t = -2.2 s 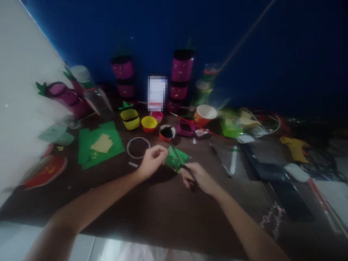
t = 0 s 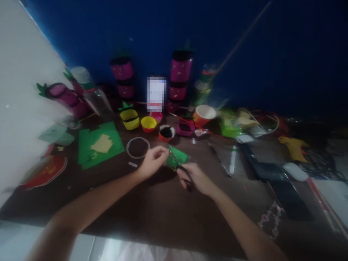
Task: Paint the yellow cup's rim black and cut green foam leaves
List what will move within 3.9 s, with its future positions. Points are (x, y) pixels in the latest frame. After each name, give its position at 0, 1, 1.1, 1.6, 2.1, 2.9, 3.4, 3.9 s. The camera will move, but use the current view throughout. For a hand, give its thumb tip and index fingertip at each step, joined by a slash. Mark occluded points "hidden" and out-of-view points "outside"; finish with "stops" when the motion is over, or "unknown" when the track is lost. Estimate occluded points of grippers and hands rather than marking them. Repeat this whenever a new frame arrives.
black-handled scissors: (181, 167) (186, 163) (194, 162) (200, 151) (205, 151) (209, 157) (207, 159) (207, 159)
thin white tape roll: (138, 148) (138, 148) (138, 148) (138, 148) (138, 148) (139, 147) (144, 149) (157, 155)
tiny yellow foam piece: (169, 151) (167, 151) (166, 152) hidden hidden (162, 155) (162, 155) hidden
left hand: (170, 152)/(167, 156) (168, 151)/(167, 156) (167, 152)/(166, 156) (167, 155)/(165, 157) (167, 160)/(172, 155) (140, 158)/(143, 149) (145, 156)/(146, 155) (159, 167)/(162, 162)
right hand: (174, 169)/(184, 178) (179, 163)/(187, 175) (184, 161)/(194, 171) (195, 157)/(203, 163) (202, 158)/(211, 164) (211, 163)/(217, 164) (241, 153)/(238, 155) (249, 159)/(252, 156)

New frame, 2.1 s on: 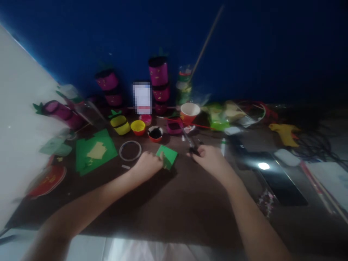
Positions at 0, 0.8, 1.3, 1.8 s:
black-handled scissors: (191, 146) (196, 152) (194, 154) (194, 154)
thin white tape roll: (130, 151) (131, 150) (134, 151) (147, 156)
left hand: (157, 160)/(162, 154) (131, 160)/(134, 151) (134, 158)/(136, 157) (147, 166)/(151, 161)
right hand: (189, 154)/(198, 158) (198, 157)/(204, 158) (225, 145)/(224, 147) (235, 149)/(239, 147)

